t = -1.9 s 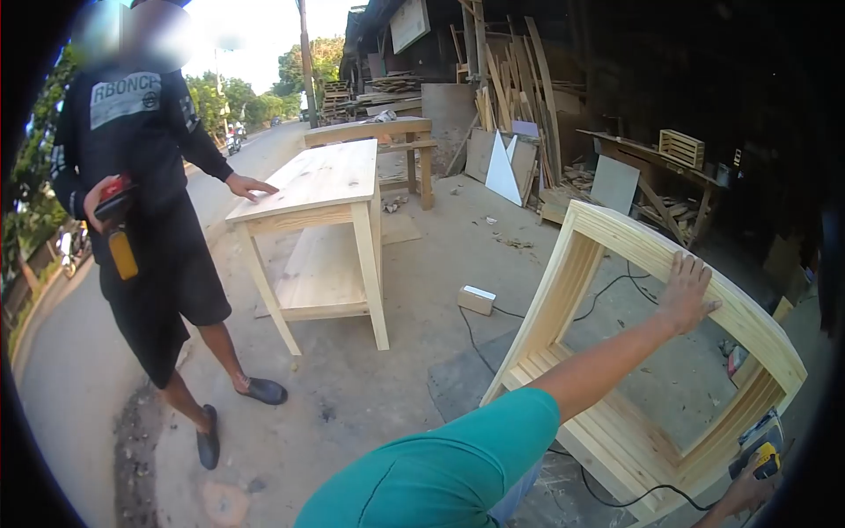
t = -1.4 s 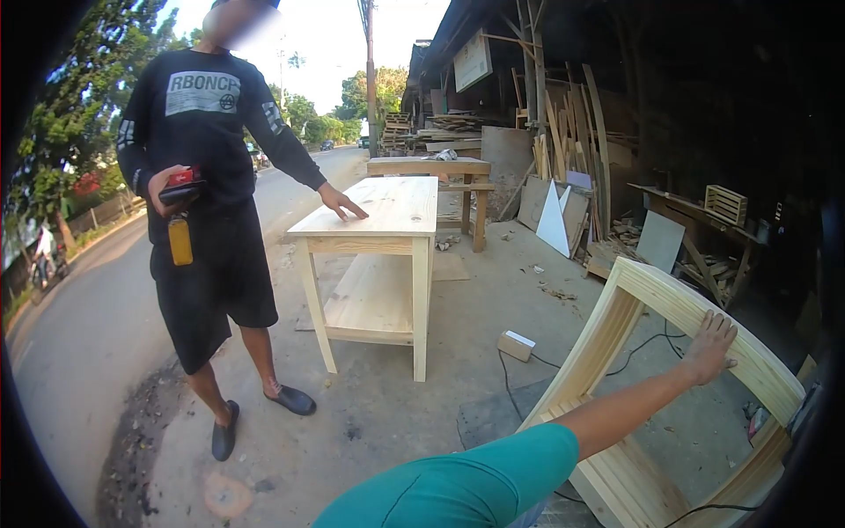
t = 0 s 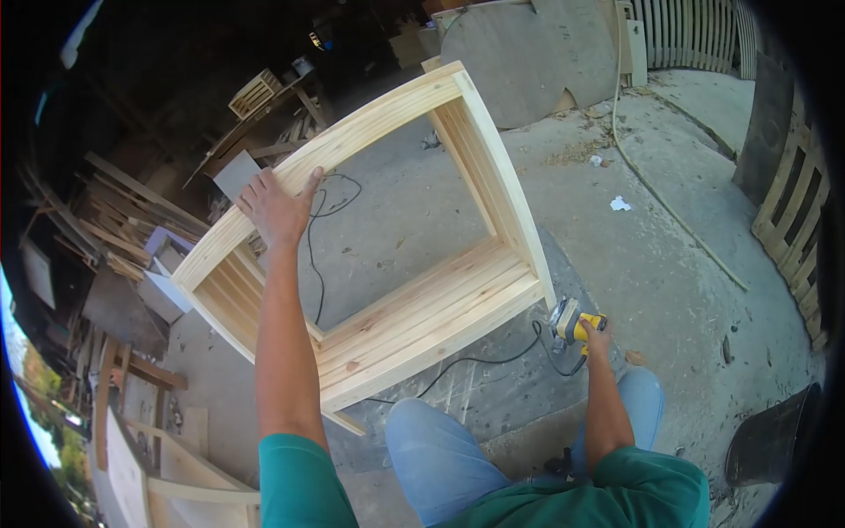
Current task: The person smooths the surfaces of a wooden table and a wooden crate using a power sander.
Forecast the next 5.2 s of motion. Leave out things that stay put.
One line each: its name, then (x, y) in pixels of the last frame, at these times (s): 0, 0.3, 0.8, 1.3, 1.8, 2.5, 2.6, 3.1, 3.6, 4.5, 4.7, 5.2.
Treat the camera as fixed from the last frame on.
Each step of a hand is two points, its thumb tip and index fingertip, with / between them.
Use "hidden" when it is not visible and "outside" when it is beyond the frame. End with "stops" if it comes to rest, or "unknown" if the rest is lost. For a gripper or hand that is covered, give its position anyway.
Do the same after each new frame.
yellow and black power sander: (573, 325) (561, 220) (370, 147) (319, 230) (443, 59) (243, 120) (259, 118) outside outside (76, 397) (71, 369) (121, 296)
left hand: (321, 172)/(269, 175) (314, 185)/(262, 182) (285, 218)/(256, 197) (231, 247)/(245, 223) (224, 292)/(201, 267) (205, 280)/(202, 242) (205, 280)/(202, 241) (213, 286)/(219, 244) (213, 301)/(223, 250) (178, 359)/(206, 349) (177, 351)/(203, 344) (257, 201)/(289, 165)
right hand: (581, 318)/(603, 313) (570, 222)/(602, 198) (387, 172)/(388, 100) (344, 257)/(325, 224) (422, 40)/(408, 7) (254, 115)/(246, 75) (273, 117)/(276, 53) unknown

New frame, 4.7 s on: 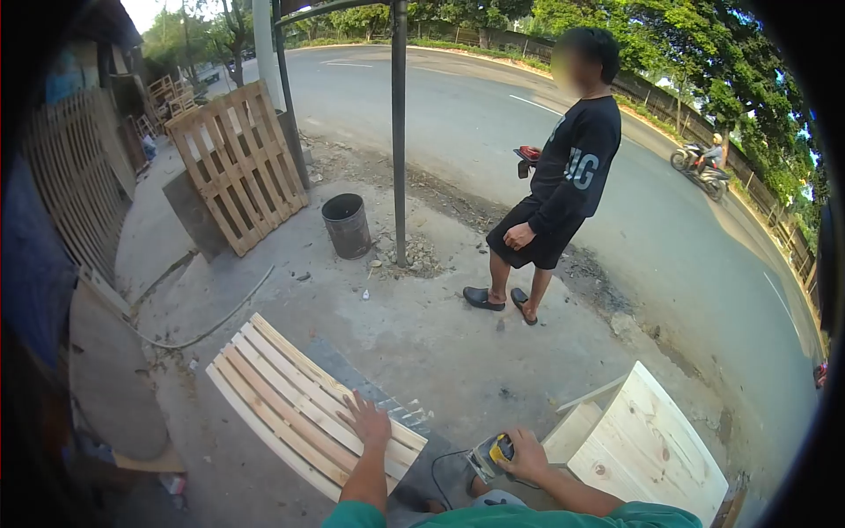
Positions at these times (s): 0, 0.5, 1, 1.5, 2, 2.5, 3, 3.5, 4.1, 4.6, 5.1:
yellow and black power sander: (494, 455) (385, 441) (287, 361) (239, 309) (308, 334) (387, 387) (268, 303) (369, 378) (326, 391) (246, 337) (312, 459)
left hand: (381, 409)/(366, 397) (299, 420)/(277, 415) (298, 416)/(274, 413) unknown
right hand: (497, 462)/(503, 434) (391, 451)/(376, 433) (284, 357)/(273, 344) (233, 300)/(224, 296) (307, 329)/(310, 311) (385, 383)/(388, 367) (265, 298)/(269, 283) (371, 373)/(373, 357) (333, 388)/(314, 379) (238, 327)/(226, 325) (311, 456)/(285, 468)

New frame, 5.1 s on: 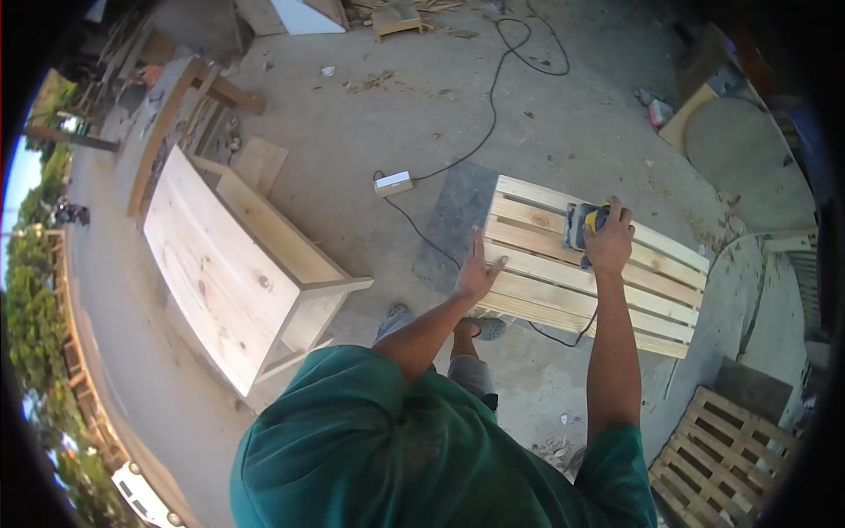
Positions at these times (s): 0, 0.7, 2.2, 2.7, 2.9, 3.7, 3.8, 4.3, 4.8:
yellow and black power sander: (588, 226) (439, 304) (255, 379) (418, 512) (432, 510) (472, 509) (455, 514) (457, 505) (559, 495)
left hand: (504, 258)/(475, 229) (280, 328)/(267, 311) (226, 367)/(217, 348) (238, 333)/(222, 320) (264, 343)/(246, 328) (533, 324)/(565, 322) (550, 324)/(579, 326) (639, 349)/(664, 349) (644, 356)/(668, 347)
right hand: (589, 230)/(613, 198) (439, 301)/(451, 268) (259, 382)/(247, 362) (417, 517)/outside (435, 511)/(458, 524) (475, 516)/outside (460, 520)/outside (456, 515)/outside (565, 496)/(564, 508)

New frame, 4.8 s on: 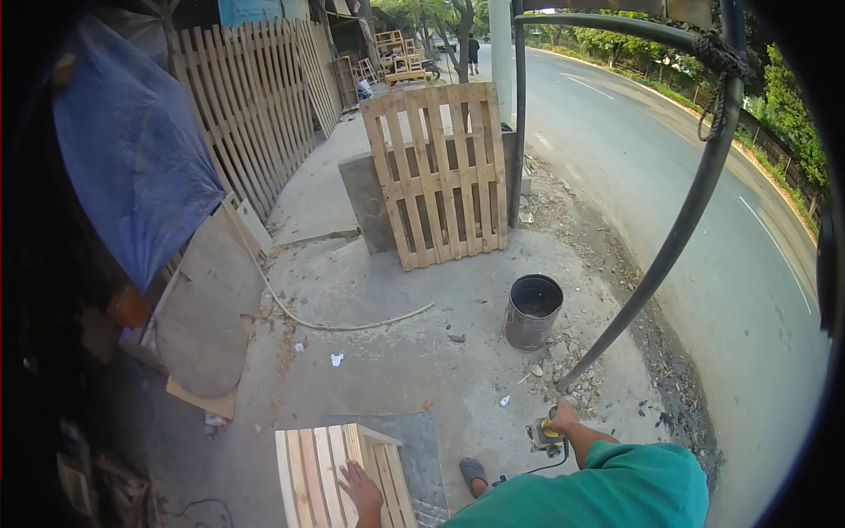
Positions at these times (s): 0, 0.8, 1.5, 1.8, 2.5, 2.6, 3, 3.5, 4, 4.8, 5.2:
yellow and black power sander: (547, 432) outside outside (326, 466) outside outside outside outside outside (345, 495) (338, 442)
left hand: (371, 480)/(352, 462) outside outside outside outside outside outside outside outside unknown
right hand: (544, 428)/(559, 406) outside outside/(324, 526) (321, 462)/(310, 447) outside outside outside outside outside (337, 487)/(335, 472) (329, 432)/(332, 415)

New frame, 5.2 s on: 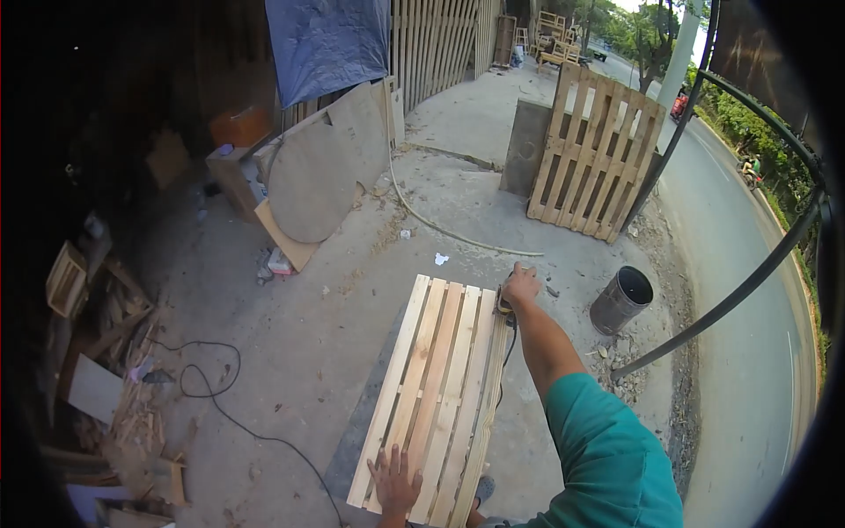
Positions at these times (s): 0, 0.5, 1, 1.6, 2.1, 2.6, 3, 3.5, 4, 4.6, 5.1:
yellow and black power sander: (507, 300) (498, 363) (458, 512) (486, 468) (523, 382) (490, 514) (515, 426) (484, 519) (527, 348) (513, 383) (504, 450)
left hand: (420, 474)/(405, 453) (418, 476)/(402, 454) (415, 476)/(401, 455) (417, 475)/(402, 454) (422, 476)/(403, 454) (421, 477)/(403, 455) (423, 477)/(404, 455) (479, 382)/(464, 360) (483, 379)/(468, 358) stops
right hand: (508, 285)/(516, 271) (499, 353)/(509, 336) (460, 518)/(473, 496) (488, 473)/(512, 443) (530, 376)/(537, 374) (496, 504)/(499, 502) (521, 424)/(523, 424) (493, 512)/(499, 509) (532, 343)/(540, 340) (525, 374)/(524, 379) (512, 438)/(502, 447)

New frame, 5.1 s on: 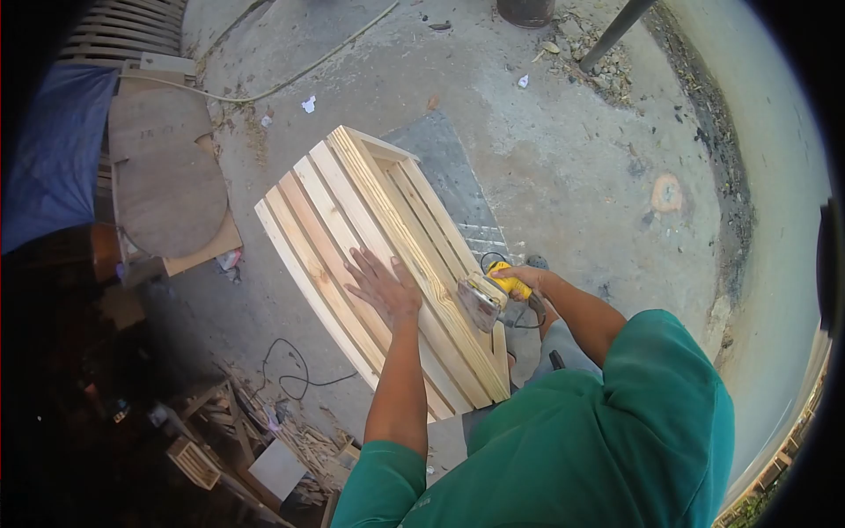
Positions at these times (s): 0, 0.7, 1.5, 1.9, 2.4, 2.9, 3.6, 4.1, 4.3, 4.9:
yellow and black power sander: (494, 290) (548, 268) (554, 376) (508, 438) (428, 385) (403, 365) (414, 374) (446, 430) (466, 433) (495, 432)
left hand: (394, 259)/(360, 250) (392, 261)/(358, 251) (497, 406)/(469, 404) (500, 410)/(476, 403) (480, 384)/(463, 381) (471, 383)/(456, 382) (504, 403)/(481, 410) (589, 355)/(592, 353) (621, 300)/(626, 294) (589, 350)/(590, 341)
right hand: (493, 273)/(492, 285) (555, 277)/(547, 241) (567, 374)/(551, 358) (516, 435)/(487, 435) (435, 378)/(389, 382) (404, 357)/(366, 375) (421, 364)/(387, 384) (445, 422)/(423, 445) (463, 425)/(448, 452) (490, 424)/(479, 451)

